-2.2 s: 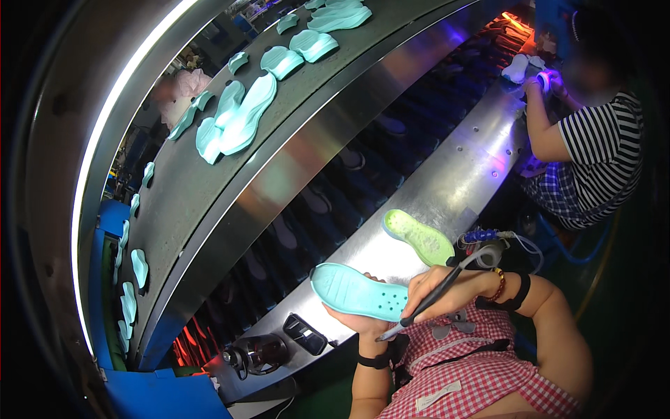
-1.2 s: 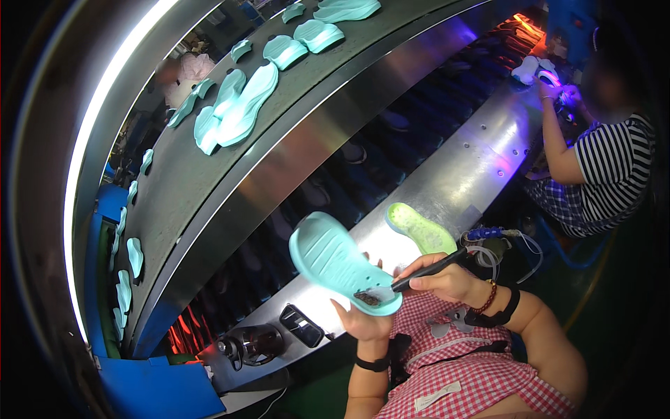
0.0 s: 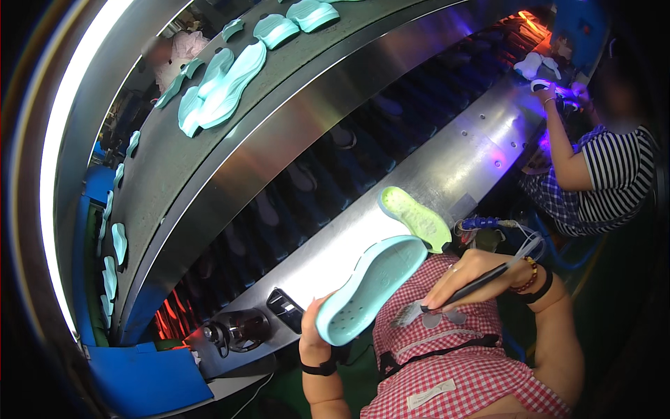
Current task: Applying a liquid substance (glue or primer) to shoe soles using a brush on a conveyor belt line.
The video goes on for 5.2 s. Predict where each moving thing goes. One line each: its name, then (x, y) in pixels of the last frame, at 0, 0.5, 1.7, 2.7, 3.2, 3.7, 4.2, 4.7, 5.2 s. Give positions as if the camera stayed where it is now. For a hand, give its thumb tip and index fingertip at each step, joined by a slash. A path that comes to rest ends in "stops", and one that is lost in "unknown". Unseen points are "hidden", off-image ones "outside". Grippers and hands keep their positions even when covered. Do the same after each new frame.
black-handled glue brush: (461, 292) (414, 306) (420, 272) (450, 284) (458, 264) (440, 202) (446, 218) (456, 211) (465, 196)
turquoise shoe sole: (371, 288) (349, 280) (352, 252) (413, 256) (413, 267) (405, 254) (147, 214) (136, 209) (136, 209)
turquoise shoe sole: (233, 85) (233, 85) (233, 85) (233, 85) (233, 85) (233, 85) (233, 85) (230, 85) (242, 54)
left hand: (308, 299)/(347, 291) (308, 286)/(347, 255) (326, 285)/(348, 248) (382, 260)/(401, 251) (392, 267)/(405, 263) (379, 264)/(399, 253) (141, 261)/(148, 225) (232, 128)/(216, 117) (276, 67)/(256, 63)
right hand: (450, 310)/(432, 306) (406, 308)/(395, 303) (417, 282)/(405, 275) (448, 295)/(430, 295) (468, 273)/(448, 277) (434, 221)/(425, 210) (452, 219)/(438, 216) (459, 211)/(449, 209) (468, 194)/(458, 193)

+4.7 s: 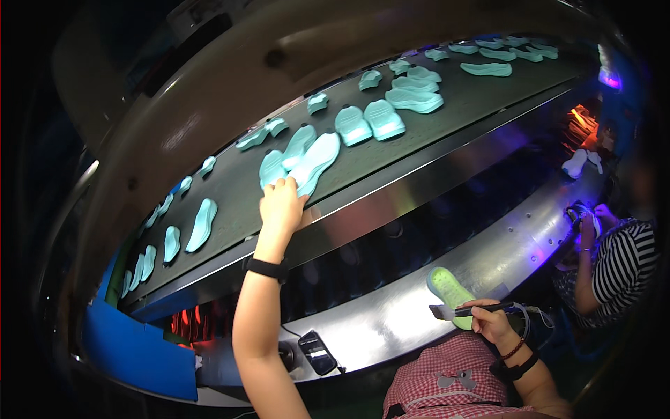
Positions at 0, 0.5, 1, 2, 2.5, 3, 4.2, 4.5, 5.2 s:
black-handled glue brush: (471, 310) (483, 298) (487, 293) (458, 301) (424, 336) (445, 335) (461, 338) (467, 333) (465, 328)
turquoise shoe sole: (315, 163) (328, 134) (353, 139) stops
turquoise shoe sole: (272, 169) (272, 169) (274, 161) (400, 340) (411, 333) (416, 331) (395, 326) (391, 324) (420, 305)
left hand: (308, 199)/(296, 184) (354, 155)/(338, 145) (292, 179)/(276, 170) (363, 337)/(397, 326) (379, 329)/(406, 316) (378, 324)/(406, 309) (351, 332)/(384, 303) (340, 335)/(375, 300) (393, 322)/(417, 309)
right hand: (474, 310)/(466, 307) (486, 297)/(478, 294) (490, 293)/(483, 290) (456, 303)/(452, 298) (417, 341)/(413, 332) (428, 343)/(421, 337) (449, 346)/(441, 337) stops

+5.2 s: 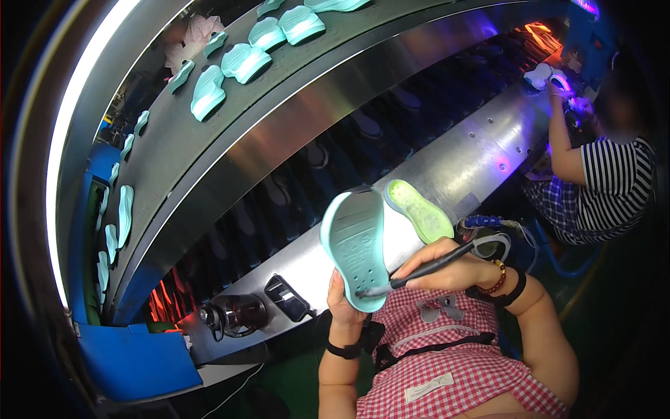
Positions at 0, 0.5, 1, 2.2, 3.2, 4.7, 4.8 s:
black-handled glue brush: (421, 271) (452, 277) (465, 286) (436, 264) (460, 272) (476, 211) (474, 212)
turquoise shoe sole: (357, 248) (399, 276) (374, 284) (347, 267) (389, 236) (150, 188) (139, 182)
left hand: (333, 270)/(360, 249) (371, 279)/(392, 271) (312, 283)/(356, 267) (302, 284)/(339, 240) (358, 249)/(386, 234) (135, 224)/(148, 187) (130, 221)/(147, 189)
right hand: (409, 294)/(397, 285) (440, 295)/(424, 293) (451, 302)/(438, 294) (431, 281)/(420, 275) (450, 294)/(436, 290) (484, 211)/(471, 205) (485, 211)/(473, 205)

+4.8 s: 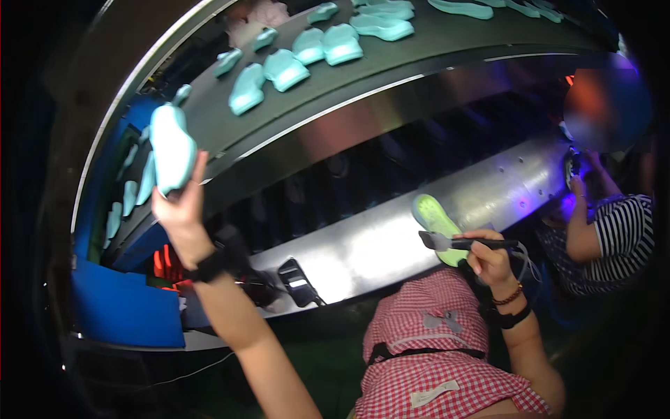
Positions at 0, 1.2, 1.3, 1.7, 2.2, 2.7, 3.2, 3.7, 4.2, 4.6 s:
black-handled glue brush: (467, 243) (493, 228) (495, 225) (493, 226) (488, 230) (470, 226) (415, 251) (412, 291) (415, 263) (426, 290)
turquoise shoe sole: (247, 89) (247, 89) (247, 89) (247, 89) (232, 85) (249, 167) (383, 280) (363, 272) (380, 273) (350, 270)
right hand: (477, 244)/(467, 236) (503, 226)/(494, 219) (506, 224)/(496, 217) (499, 225)/(491, 219) (490, 228)/(483, 222) (470, 230)/(466, 217) (409, 258)/(403, 250) (405, 303)/(396, 293) (405, 275)/(397, 264) (414, 306)/(401, 297)

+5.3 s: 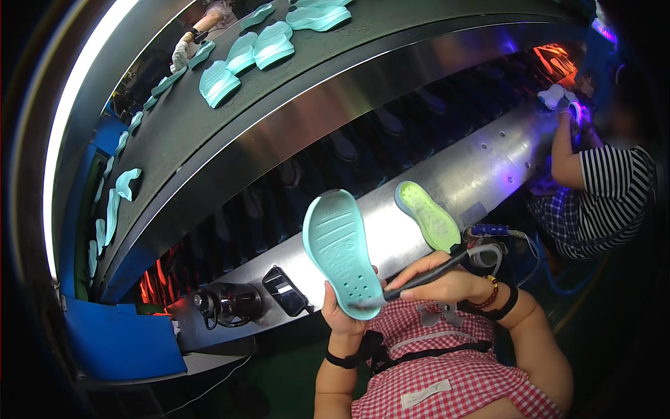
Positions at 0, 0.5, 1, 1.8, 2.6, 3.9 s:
black-handled glue brush: (417, 281) (444, 287) (457, 284) (431, 305) (421, 273) (449, 286)
turquoise shoe sole: (342, 253) (397, 279) (379, 292) (354, 281) (342, 266) (406, 274)
left hand: (321, 281)/(351, 255) (369, 278)/(388, 277) (329, 290)/(362, 287) (307, 290)/(345, 251) (303, 287)/(333, 249) (383, 270)/(399, 265)
right hand: (402, 300)/(391, 292) (434, 310)/(417, 310) (451, 301)/(433, 297) (419, 311)/(406, 303) (416, 284)/(405, 277) (450, 295)/(428, 294)

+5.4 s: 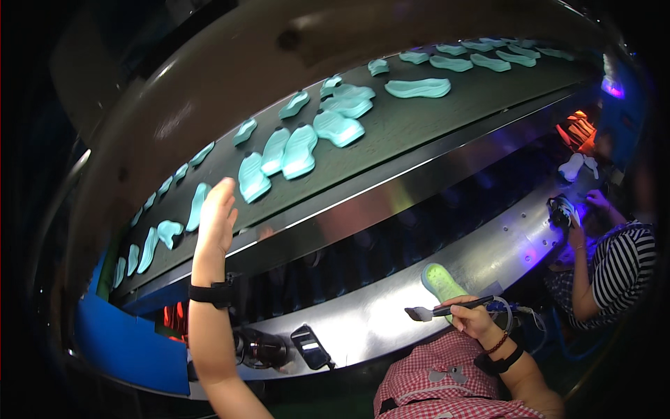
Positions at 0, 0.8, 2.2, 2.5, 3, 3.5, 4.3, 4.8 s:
black-handled glue brush: (450, 309) (465, 285) (466, 295) (460, 297) (458, 301) (461, 292) (422, 312) (420, 326)
turquoise shoe sole: (252, 177) hidden (312, 153) (300, 161) (281, 175) (279, 252) (414, 329) (398, 336)
left hand: (228, 181)/(228, 181) (349, 118)/(336, 101) (331, 151)/(306, 146) (349, 132)/(331, 133) (281, 181)/(267, 171) (282, 301)/(282, 279) (376, 319)/(403, 304) (360, 324)/(389, 304)
right hand: (452, 309)/(443, 306) (471, 285)/(462, 282) (470, 295)/(462, 292) (464, 296)/(457, 294) (462, 300)/(454, 299) (462, 298)/(457, 289) (410, 318)/(408, 310) (415, 336)/(406, 327)

